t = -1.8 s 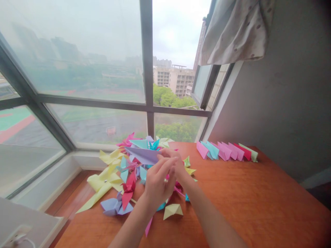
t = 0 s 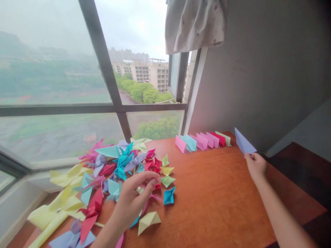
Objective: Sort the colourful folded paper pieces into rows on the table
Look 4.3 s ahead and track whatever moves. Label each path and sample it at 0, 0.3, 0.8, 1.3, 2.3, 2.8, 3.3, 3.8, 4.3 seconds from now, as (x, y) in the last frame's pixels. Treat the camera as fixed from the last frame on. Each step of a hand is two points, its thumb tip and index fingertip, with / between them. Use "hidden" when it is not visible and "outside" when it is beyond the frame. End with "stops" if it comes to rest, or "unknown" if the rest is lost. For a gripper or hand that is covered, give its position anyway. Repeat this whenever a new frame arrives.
lavender paper airplane: (226, 145) (236, 140) stops
light blue paper airplane: (109, 152) (109, 152) (109, 152) (109, 152) (107, 154) (109, 153) (165, 165) (169, 181) (168, 180)
left hand: (156, 180)/(160, 180) (156, 180)/(160, 179) (157, 182)/(161, 182) (153, 181)/(159, 180) (141, 178)/(145, 177) (142, 178)/(147, 176) (143, 173)/(146, 167) (152, 179)/(155, 173) (149, 176)/(152, 176)

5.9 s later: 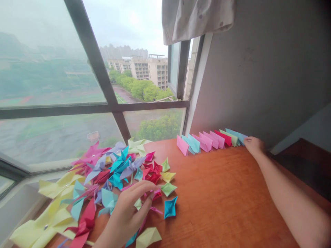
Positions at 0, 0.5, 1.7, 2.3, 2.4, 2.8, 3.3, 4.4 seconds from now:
magenta paper crane: outside outside outside outside outside outside outside (175, 233)
left hand: (151, 194)/(160, 193) (149, 194)/(157, 192) outside outside outside outside outside outside
right hand: (245, 141)/(244, 141) (241, 153)/(239, 151) (184, 211)/(178, 208) (184, 210)/(179, 208) (185, 210)/(179, 208) (185, 210)/(179, 208) (185, 211)/(179, 208) (196, 229)/(186, 216)

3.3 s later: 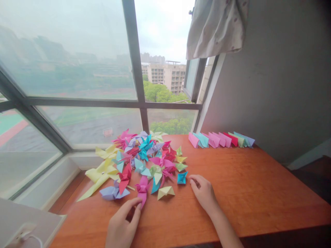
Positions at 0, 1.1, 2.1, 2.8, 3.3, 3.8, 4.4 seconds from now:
magenta paper crane: (143, 189) (186, 184) (202, 159) (199, 154) stops
left hand: (142, 205)/(142, 202) (173, 196)/(180, 197) (164, 184)/(169, 178) (166, 188)/(173, 182) (167, 187)/(173, 183) (167, 188)/(173, 184) (166, 188)/(173, 185)
right hand: (192, 180)/(188, 179) (200, 186)/(193, 181) (208, 158)/(208, 155) (209, 155)/(212, 153) (204, 158)/(205, 153) (212, 153)/(211, 150) (204, 154)/(205, 156)

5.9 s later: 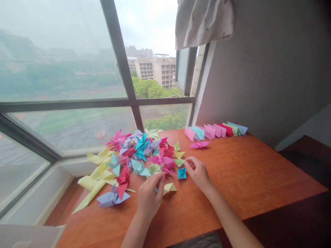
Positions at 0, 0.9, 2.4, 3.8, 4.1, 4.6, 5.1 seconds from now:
magenta paper crane: (159, 160) (159, 160) (173, 184) (175, 179) (189, 170) (216, 141) (215, 145)
left hand: (162, 181)/(166, 175) (161, 180)/(165, 174) (171, 186)/(173, 185) (173, 185)/(170, 193) (173, 184)/(171, 193) (170, 182)/(170, 193) (169, 181)/(170, 193)
right hand: (187, 162)/(186, 162) (168, 159)/(169, 160) (181, 181)/(179, 179) (182, 188)/(179, 189) (198, 176)/(197, 178) (222, 145)/(222, 145) (221, 147)/(220, 148)

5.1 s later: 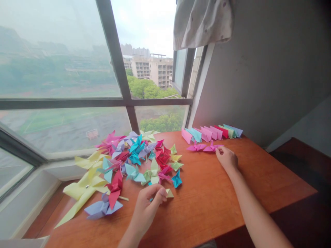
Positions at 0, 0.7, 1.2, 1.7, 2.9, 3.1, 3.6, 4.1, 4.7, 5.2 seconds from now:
magenta paper crane: (165, 174) (165, 174) (165, 174) (165, 174) (165, 174) (165, 174) (164, 174) (164, 173) (164, 181) (167, 187)
left hand: (166, 189)/(166, 201) (165, 189)/(166, 200) (166, 189)/(166, 201) (165, 190)/(166, 201) (162, 186)/(163, 197) (160, 185)/(162, 196) (159, 185)/(160, 196) (149, 181)/(151, 182) (161, 186)/(162, 185) (164, 188)/(164, 195)
right hand: (217, 150)/(217, 150) (213, 148)/(213, 148) (212, 148)/(212, 148) (211, 148)/(211, 148) (209, 148)/(209, 147) (191, 157)/(189, 158) (166, 171)/(164, 171) (173, 169)/(170, 170) (171, 175)/(169, 175) (169, 180)/(168, 179)

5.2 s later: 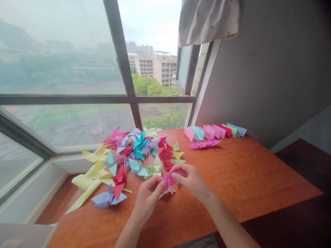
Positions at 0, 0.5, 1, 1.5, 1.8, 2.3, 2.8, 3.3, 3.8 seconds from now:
magenta paper crane: (169, 181) (170, 179) (166, 171) (170, 173) (170, 174) (197, 161) (230, 145) (223, 142) (222, 142)
left hand: (167, 182)/(166, 189) (163, 182)/(162, 191) (160, 177)/(160, 183) (165, 179)/(164, 186) (167, 182)/(165, 191) (165, 181)/(166, 191) stops
right hand: (172, 175)/(170, 174) (179, 170)/(179, 170) (187, 170)/(185, 172) (171, 183)/(170, 185) (174, 181)/(172, 183) (203, 165)/(202, 167) (233, 149)/(233, 150) (225, 144)/(225, 145) (224, 145)/(224, 146)

